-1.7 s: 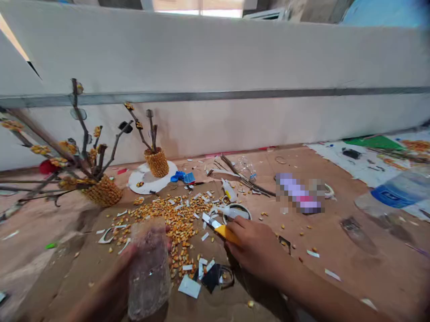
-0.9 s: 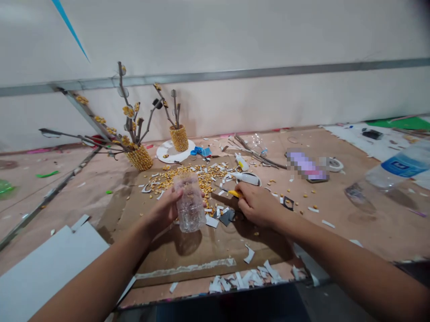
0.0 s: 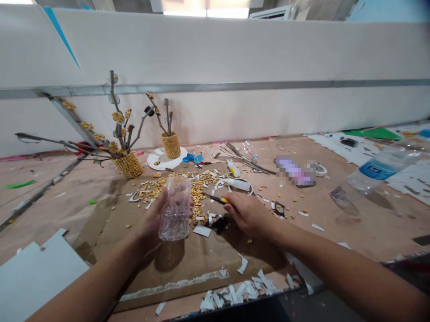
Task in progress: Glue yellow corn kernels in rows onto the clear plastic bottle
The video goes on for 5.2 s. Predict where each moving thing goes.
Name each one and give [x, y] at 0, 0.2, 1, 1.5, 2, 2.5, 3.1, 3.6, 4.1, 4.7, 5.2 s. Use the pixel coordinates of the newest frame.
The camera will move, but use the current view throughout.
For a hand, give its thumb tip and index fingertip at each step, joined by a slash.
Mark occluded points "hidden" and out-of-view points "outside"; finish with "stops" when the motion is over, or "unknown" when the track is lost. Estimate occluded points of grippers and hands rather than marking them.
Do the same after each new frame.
clear cut plastic bottle: [176, 208] [181, 214] [181, 214] [180, 202] [186, 208] [190, 207] [189, 203] [190, 202] [198, 204] [202, 211] [204, 211]
yellow utility knife: [225, 202] [221, 214] [225, 223] [226, 222] [234, 223] [234, 223] [227, 225] [231, 216] [227, 219] [221, 219] [230, 213]
left hand: [169, 187]/[186, 190] [176, 193]/[192, 197] [171, 194]/[189, 194] [172, 205]/[179, 181] [186, 207]/[193, 189] [189, 224]/[185, 186] [196, 222]/[191, 189] [200, 225]/[189, 188] [205, 231]/[197, 189] [209, 238]/[207, 195] [213, 241]/[207, 194]
right hand: [224, 205]/[222, 207] [224, 217]/[217, 218] [223, 230]/[224, 233] [223, 219]/[228, 217] [235, 189]/[235, 185] [238, 184]/[240, 180] [225, 234]/[227, 225] [227, 221]/[229, 219] [228, 225]/[223, 220] [230, 225]/[224, 216] [231, 221]/[227, 214]

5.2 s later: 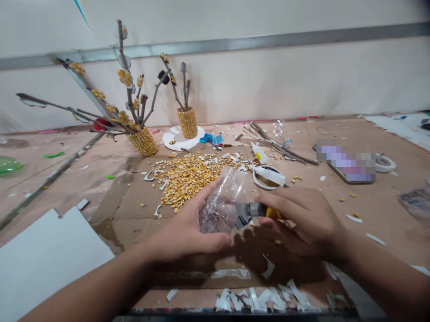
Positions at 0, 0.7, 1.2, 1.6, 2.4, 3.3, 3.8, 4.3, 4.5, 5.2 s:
clear cut plastic bottle: [225, 199] [220, 198] [222, 199] [225, 200] [234, 216] [224, 194] [238, 217] [202, 178] [211, 189] [227, 214]
yellow utility knife: [269, 212] [255, 216] [255, 218] [253, 217] [252, 231] [262, 218] [284, 192] [243, 225] [242, 228] [268, 226]
left hand: [237, 240]/[228, 179] [222, 224]/[217, 178] [220, 225]/[221, 176] [220, 225]/[222, 181] [241, 248]/[226, 189] [232, 222]/[210, 178] [239, 236]/[225, 190] [206, 190]/[197, 170] [216, 200]/[200, 178] [228, 231]/[226, 192]
right hand: [261, 217]/[256, 207] [256, 218]/[251, 209] [254, 220]/[252, 210] [255, 219]/[251, 210] [251, 233]/[245, 224] [251, 221]/[252, 215] [270, 196]/[267, 192] [245, 224]/[251, 225] [245, 235]/[246, 229] [255, 201]/[255, 207]

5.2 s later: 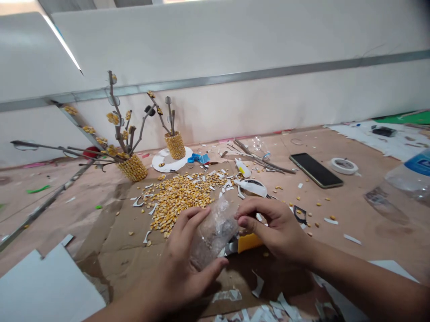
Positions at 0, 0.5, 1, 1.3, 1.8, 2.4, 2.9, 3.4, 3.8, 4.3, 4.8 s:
clear cut plastic bottle: [214, 233] [194, 245] [196, 261] [203, 261] [212, 262] [214, 263] [214, 263] [219, 264] [209, 260] [216, 266] [220, 263]
yellow utility knife: [249, 241] [246, 245] [254, 219] [250, 242] [247, 254] [248, 257] [248, 257] [245, 260] [252, 247] [252, 259] [250, 265]
left hand: [217, 252]/[211, 212] [188, 249]/[203, 207] [200, 255]/[206, 225] [212, 279]/[222, 233] [240, 302]/[227, 263] [244, 303]/[227, 262] [241, 301]/[225, 264] [245, 291]/[231, 261] [225, 280]/[220, 238] [231, 306]/[231, 254] [239, 295]/[227, 257]
right hand: [235, 218]/[237, 224] [241, 274]/[239, 244] [249, 233]/[245, 228] [244, 255]/[239, 243] [239, 269]/[238, 258] [237, 268]/[239, 264] [238, 271]/[240, 264] [235, 274]/[234, 264] [242, 257]/[243, 252] [246, 273]/[245, 263] [241, 278]/[240, 265]

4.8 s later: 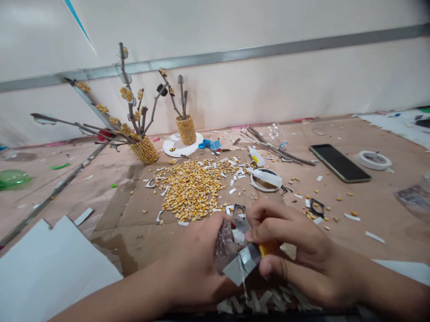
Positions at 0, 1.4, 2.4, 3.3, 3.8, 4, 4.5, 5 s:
clear cut plastic bottle: [231, 245] [235, 246] [205, 227] [235, 239] [240, 252] [241, 250] [237, 238] [238, 245]
yellow utility knife: [265, 250] [274, 230] [263, 219] stops
white glue bottle with yellow label: [267, 177] [267, 177] [268, 173] [258, 172] [283, 199] [282, 203] [263, 198] [262, 199]
left hand: [250, 276]/[238, 241] [248, 281]/[239, 249] [209, 207]/[218, 202] [225, 215]/[219, 193] [237, 227]/[235, 219] [237, 226]/[230, 223] [229, 218]/[232, 213] [233, 221]/[235, 209]
right hand: [257, 261]/[257, 249] [269, 245]/[262, 236] [266, 176]/[264, 168] [256, 159]/[261, 179] [276, 196]/[269, 195] [265, 205]/[270, 204] [244, 196]/[252, 195] [247, 195]/[257, 197]

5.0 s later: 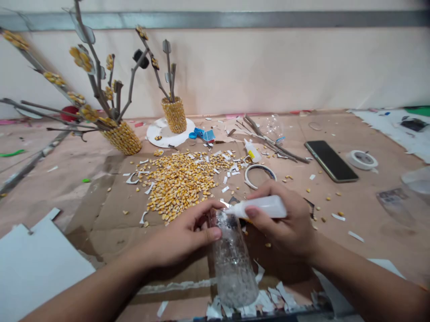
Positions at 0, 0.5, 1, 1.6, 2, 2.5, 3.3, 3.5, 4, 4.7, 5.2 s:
white glue bottle with yellow label: [261, 208] [273, 218] [261, 216] [266, 218] [263, 215] [266, 211] [265, 210] [269, 205] [268, 215] [261, 211] [258, 206]
right hand: [246, 205]/[256, 207] [254, 210]/[264, 210] [243, 214]/[253, 211] [247, 215]/[256, 213] [247, 213]/[256, 212] [248, 211]/[258, 207] [250, 206]/[258, 207] [251, 204]/[256, 201] [250, 216]/[252, 205] [252, 217]/[254, 204] [246, 212]/[251, 200]

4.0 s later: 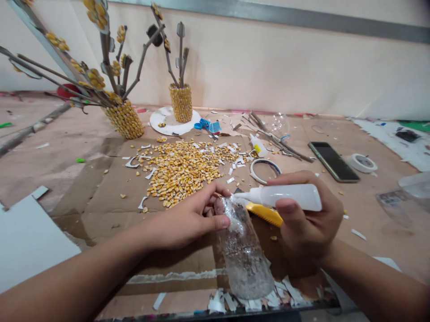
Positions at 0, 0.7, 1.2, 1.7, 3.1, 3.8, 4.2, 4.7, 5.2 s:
clear cut plastic bottle: [243, 248] [242, 245] [242, 245] [240, 247] [239, 247] [240, 247] [239, 246] [241, 269] [241, 269]
white glue bottle with yellow label: [286, 197] [280, 191] [276, 186] [274, 189] [278, 192] [279, 189] [275, 182] [274, 177] [229, 192]
left hand: [239, 220]/[233, 202] [236, 217]/[229, 202] [237, 218]/[233, 201] [238, 218]/[234, 199] [236, 222]/[235, 199] [238, 220]/[236, 198] [236, 218]/[238, 200] [227, 196]/[225, 186] [242, 193]/[238, 183]
right hand: [265, 197]/[265, 189] [271, 194]/[268, 187] [264, 190]/[264, 184] [264, 191]/[263, 189] [265, 192]/[265, 192] [263, 187]/[268, 192] [264, 174]/[271, 190] [279, 170]/[268, 173] [227, 222]/[234, 211]

